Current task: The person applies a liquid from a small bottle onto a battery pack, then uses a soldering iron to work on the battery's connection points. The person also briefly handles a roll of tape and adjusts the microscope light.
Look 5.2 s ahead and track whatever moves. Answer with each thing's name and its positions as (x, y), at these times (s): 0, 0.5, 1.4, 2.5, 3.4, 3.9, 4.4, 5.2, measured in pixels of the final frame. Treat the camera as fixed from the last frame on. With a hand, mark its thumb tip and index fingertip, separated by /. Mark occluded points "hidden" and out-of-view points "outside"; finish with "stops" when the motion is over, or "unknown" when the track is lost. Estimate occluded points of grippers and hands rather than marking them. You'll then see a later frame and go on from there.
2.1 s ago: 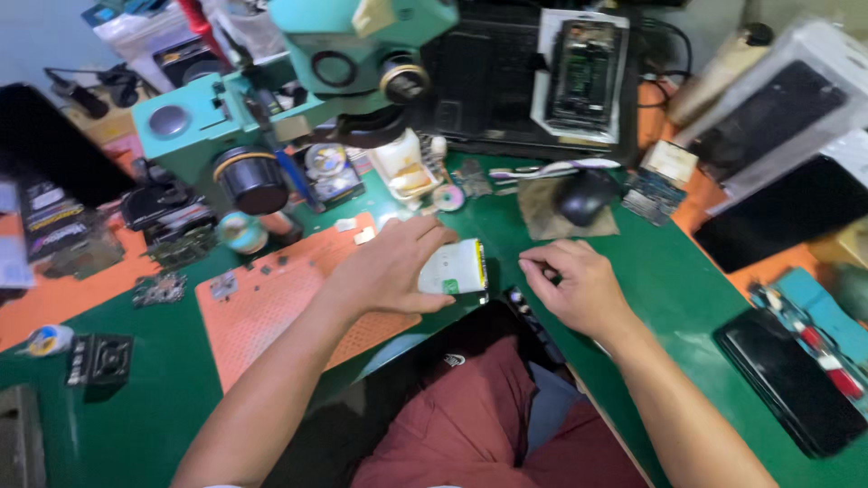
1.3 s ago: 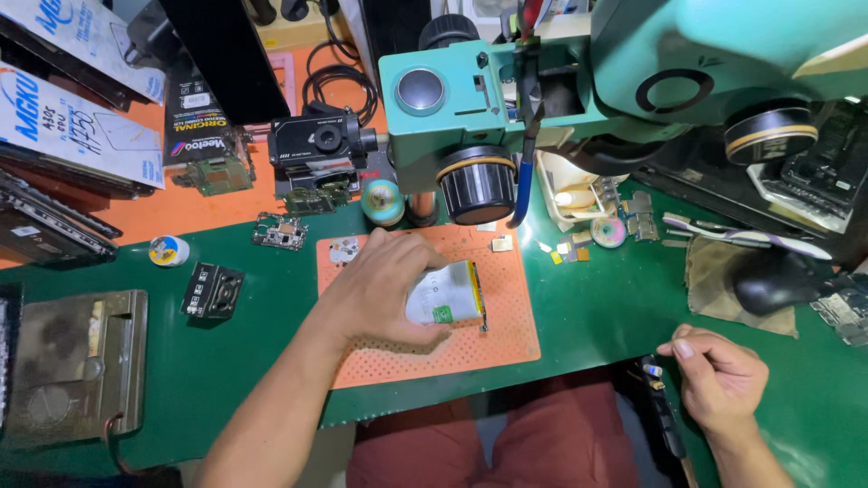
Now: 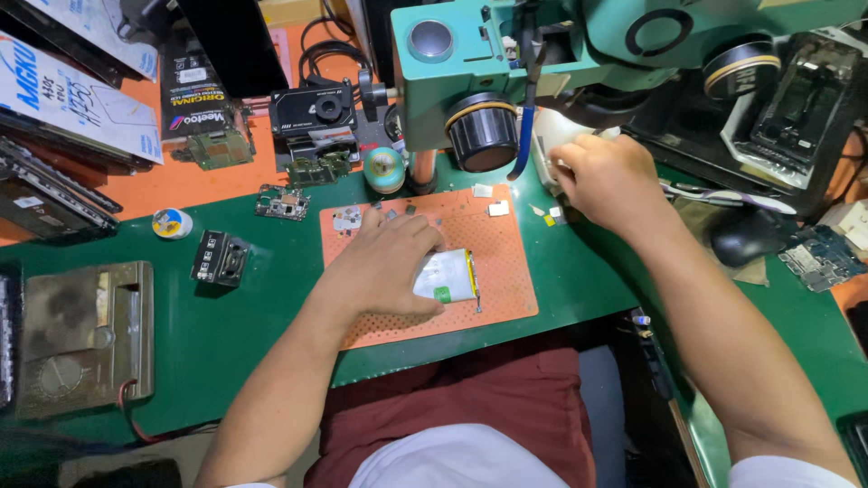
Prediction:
silver battery pack with yellow edge: (442, 277) (421, 279) stops
small bottle of amber liquid: (586, 192) (620, 220) (516, 307) (505, 315) (505, 315) (505, 315) (506, 285) (502, 284)
left hand: (441, 315)/(433, 254) (415, 304)/(405, 255) (417, 309)/(415, 255) stops
right hand: (556, 164)/(557, 161) (630, 210)/(637, 195) (494, 290)/(483, 273) (478, 292)/(471, 279) (479, 288)/(471, 278) (478, 287)/(471, 279) (486, 263)/(479, 251) (479, 260)/(472, 252)

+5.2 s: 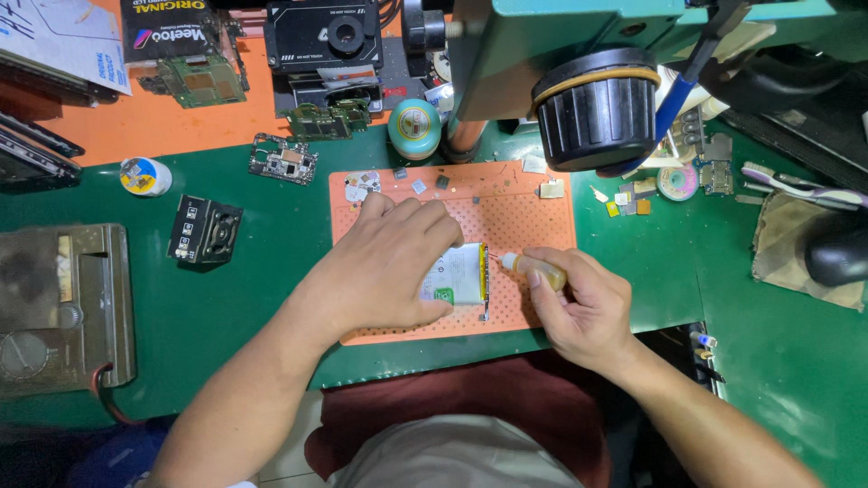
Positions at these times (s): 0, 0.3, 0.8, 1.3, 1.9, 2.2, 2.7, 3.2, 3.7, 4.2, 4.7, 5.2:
silver battery pack with yellow edge: (450, 274) (451, 274) (450, 275) (451, 275) (449, 274) (449, 274) (450, 274) (451, 274) (458, 275) (459, 282) (455, 283) (442, 298)
small bottle of amber liquid: (536, 270) (536, 272) (535, 276) (540, 273) (545, 274) (538, 298) (536, 294) (537, 293) (592, 293) (719, 241) (680, 246) (664, 260)
left hand: (448, 317)/(443, 254) (448, 316)/(443, 253) (449, 316)/(442, 253) (448, 317)/(443, 254) (447, 318)/(443, 251) (448, 319)/(440, 253) (447, 321)/(442, 254) (451, 318)/(440, 254) (449, 312)/(445, 253) (452, 320)/(450, 259) (448, 319)/(449, 257) (454, 240)/(425, 213)
right hand: (531, 268)/(523, 256) (531, 269)/(522, 257) (527, 274)/(519, 260) (531, 272)/(525, 257) (538, 273)/(533, 258) (528, 295)/(518, 285) (526, 289)/(515, 280) (526, 287)/(516, 278) (568, 289)/(564, 275) (692, 254)/(704, 226) (658, 261)/(668, 235) (649, 289)/(650, 239)

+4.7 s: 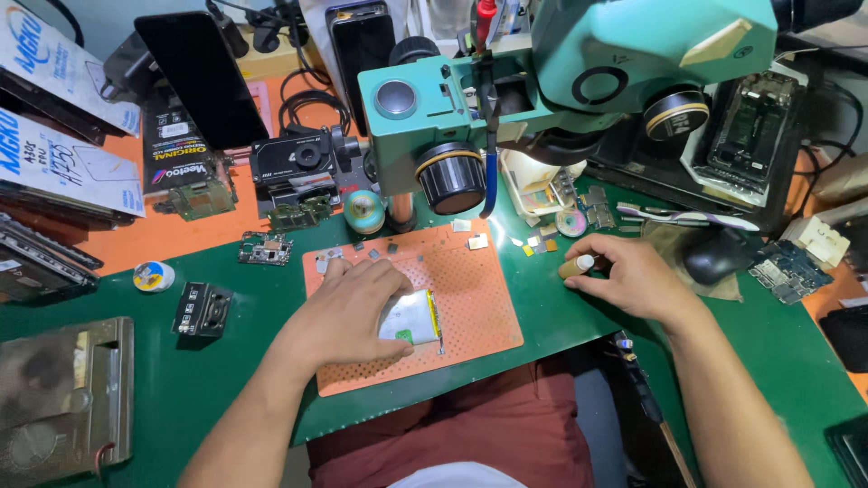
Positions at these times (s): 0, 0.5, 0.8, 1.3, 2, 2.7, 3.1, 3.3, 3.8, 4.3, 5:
jar with teal lid: (364, 210) (364, 210) (365, 210) (345, 223) (428, 274) (362, 282) (178, 234) stops
small blue solder wire spool: hidden hidden hidden hidden (362, 217) (362, 217) (362, 217) (362, 217) (362, 217) (365, 215) (420, 266)
left hand: (407, 351)/(401, 301) (396, 281)/(373, 265) (372, 232)/(352, 227) (354, 247)/(323, 220) (426, 303)/(413, 248) (362, 318)/(354, 260) (205, 255)/(165, 214) (216, 251)/(179, 214) (147, 273)/(147, 253) (373, 228)/(363, 220) (415, 268)/(405, 241)
right hand: (569, 283)/(570, 261) (567, 306)/(560, 267) (572, 313)/(560, 266) (590, 300)/(591, 261) (462, 254)/(438, 247) (445, 294)/(411, 325) (437, 358)/(437, 378) (443, 365)/(443, 379) (444, 380)/(441, 376) (453, 394)/(448, 369) (421, 321)/(424, 274)

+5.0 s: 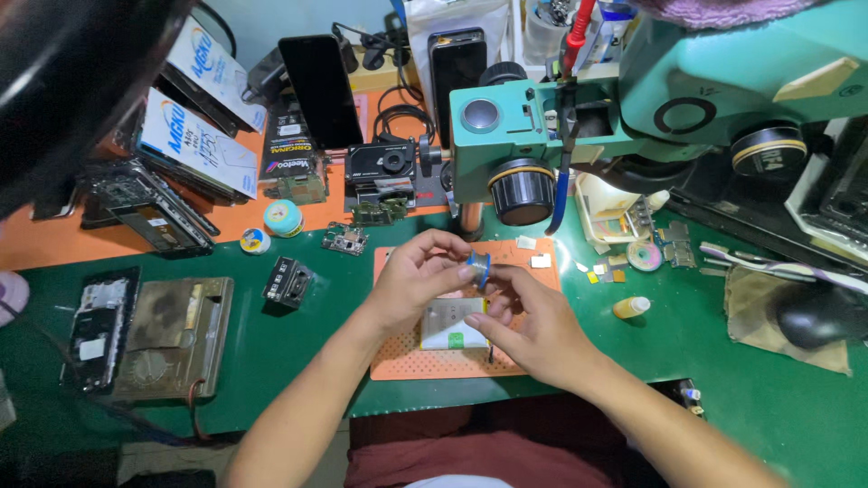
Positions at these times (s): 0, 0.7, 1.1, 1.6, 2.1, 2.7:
small blue solder wire spool: (477, 270) (444, 311) (419, 280) (404, 287) (415, 286) (411, 290)
left hand: (473, 272)/(466, 246) (452, 292)/(475, 297) (446, 277)/(447, 279) (431, 280)/(431, 283) (441, 280)/(445, 279) (439, 285)/(436, 291)
right hand: (471, 323)/(480, 279) (499, 313)/(496, 304) (585, 292)/(572, 261) unknown

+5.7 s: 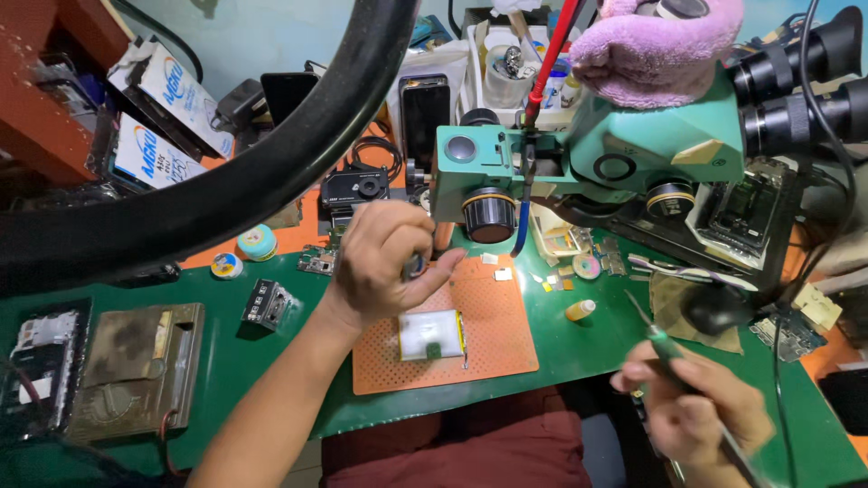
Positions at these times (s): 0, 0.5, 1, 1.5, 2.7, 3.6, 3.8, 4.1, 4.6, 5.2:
silver battery pack with yellow edge: (431, 333) (431, 333) (431, 333) (431, 333) (431, 333) (431, 333) (431, 333) (431, 333) (441, 325) (462, 324)
small blue solder wire spool: (414, 264) (473, 150) (472, 152) (455, 156) (443, 330) (442, 324) (438, 319) (440, 326) (409, 308) (435, 327)
green and black soldering iron: (678, 369) (740, 361) (805, 353) outside (516, 337) (521, 328) (520, 326) (520, 329) (541, 329) (556, 317)
left hand: (462, 252)/(425, 253) (518, 195)/(469, 155) (515, 195)/(471, 151) (502, 186)/(456, 156) (459, 331)/(455, 323) (468, 324)/(462, 323) (466, 321)/(461, 320) (468, 324)/(463, 323) (442, 319)/(426, 307) (457, 351)/(440, 323)

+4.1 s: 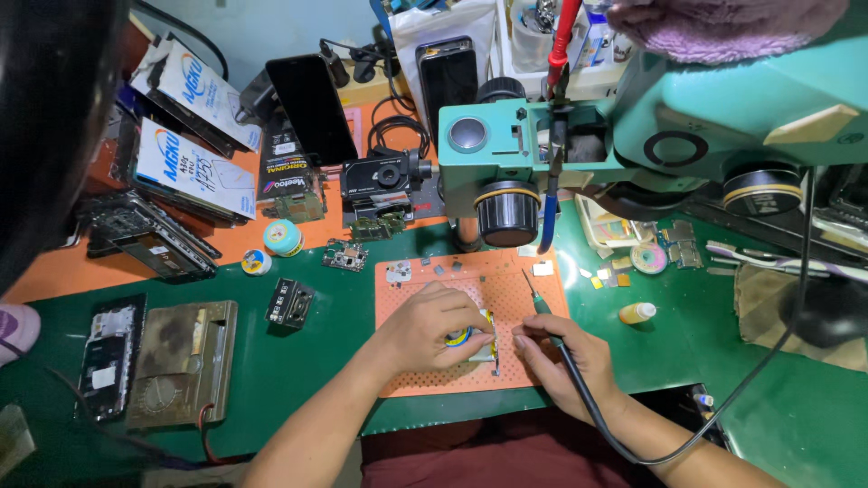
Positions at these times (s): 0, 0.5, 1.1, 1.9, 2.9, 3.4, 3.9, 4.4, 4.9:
silver battery pack with yellow edge: (479, 347) (462, 328) (486, 327) (498, 324) stops
small blue solder wire spool: (458, 335) (427, 311) (458, 331) (478, 316) stops
green and black soldering iron: (555, 336) (580, 338) (597, 328) (587, 350) (571, 353) (571, 352) (572, 355) stops
left hand: (489, 333)/(484, 332) (464, 323)/(446, 310) (482, 358)/(464, 327) (502, 316)/(493, 316) (504, 312)/(496, 315) (505, 314)/(498, 316) (504, 312)/(498, 311) (501, 311)/(499, 308) (497, 309)/(498, 305)
right hand: (520, 343)/(527, 321) (539, 331)/(545, 316) (585, 323)/(569, 293) (563, 350)/(557, 325) (547, 345)/(540, 328) (548, 345)/(541, 328) (550, 350)/(544, 332) (548, 353)/(540, 341) (545, 352)/(537, 342)

